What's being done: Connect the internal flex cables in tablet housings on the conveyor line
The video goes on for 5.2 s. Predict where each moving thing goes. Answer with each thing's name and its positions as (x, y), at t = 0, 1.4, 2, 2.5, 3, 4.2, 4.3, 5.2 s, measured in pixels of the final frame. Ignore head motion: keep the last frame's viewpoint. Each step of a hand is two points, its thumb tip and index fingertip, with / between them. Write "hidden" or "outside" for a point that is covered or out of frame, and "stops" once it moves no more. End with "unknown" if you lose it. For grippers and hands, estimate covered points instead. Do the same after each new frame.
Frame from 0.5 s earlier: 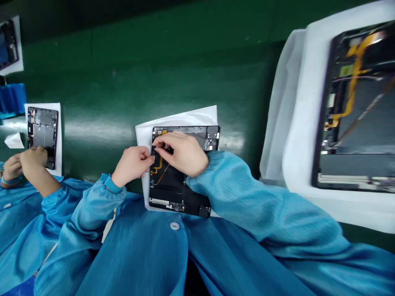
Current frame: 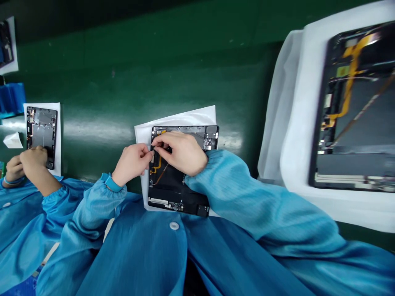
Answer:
open black tablet housing: (182, 170) (182, 170) (182, 170) (182, 170) (182, 170) (182, 170) (182, 170) (126, 144)
white foam sheet: (177, 163) (177, 163) (177, 163) (177, 163) (177, 163) (177, 163) (177, 163) (123, 140)
left hand: (152, 154)/(147, 161) (148, 152)/(146, 153) (152, 154)/(149, 158) (151, 151)/(150, 155) (156, 144)/(156, 148) (160, 142)/(160, 147) (159, 147)/(161, 142) (100, 173)/(101, 185)
right hand: (158, 147)/(152, 148) (164, 152)/(158, 153) (159, 148)/(155, 150) (167, 154)/(161, 153) (171, 153)/(166, 153) (175, 151)/(169, 150) (177, 153)/(170, 148) (188, 174)/(183, 154)

